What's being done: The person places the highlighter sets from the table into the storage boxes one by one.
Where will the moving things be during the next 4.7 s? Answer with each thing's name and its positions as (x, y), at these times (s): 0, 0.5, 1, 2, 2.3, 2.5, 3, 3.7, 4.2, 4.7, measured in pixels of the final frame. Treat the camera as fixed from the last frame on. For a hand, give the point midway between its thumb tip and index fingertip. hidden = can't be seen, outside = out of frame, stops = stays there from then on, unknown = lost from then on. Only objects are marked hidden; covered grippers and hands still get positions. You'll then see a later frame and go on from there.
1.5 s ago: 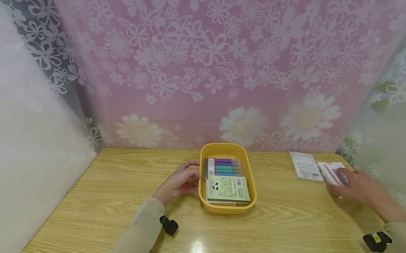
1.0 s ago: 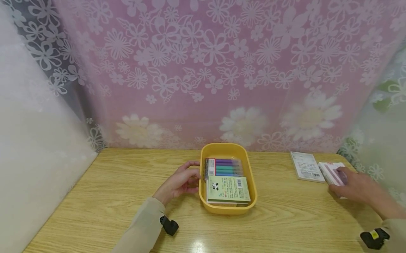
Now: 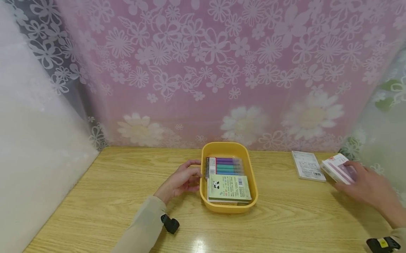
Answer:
white and pink highlighter box: (341, 171) (327, 164) (312, 162) (282, 158) (273, 158) (266, 158) (257, 156) (237, 154) (228, 158) (224, 161)
right hand: (346, 173) (328, 168) (313, 166) (287, 163) (278, 162) (273, 162) (264, 160) (243, 160) (235, 162) (232, 163)

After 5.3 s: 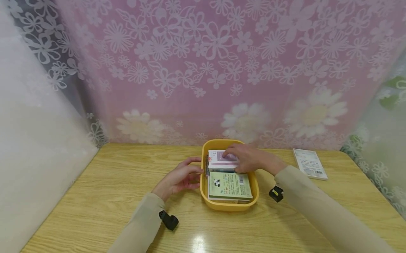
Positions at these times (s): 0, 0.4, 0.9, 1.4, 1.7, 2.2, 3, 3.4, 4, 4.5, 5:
right hand: (232, 163) (234, 163) (242, 156) (256, 155) (266, 155) (281, 155) (300, 160) (304, 164) (307, 166) (310, 168) (312, 170)

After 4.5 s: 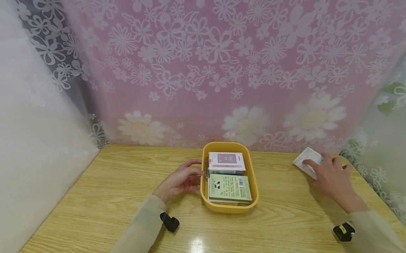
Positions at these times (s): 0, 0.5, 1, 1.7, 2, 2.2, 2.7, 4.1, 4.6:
white highlighter box with printed text: (311, 164) (308, 166) (300, 171) (289, 172) (284, 172) (279, 173) (262, 177) (229, 182) (226, 181)
right hand: (309, 171) (311, 173) (304, 177) (292, 180) (287, 180) (282, 180) (268, 185) (237, 190) (236, 189)

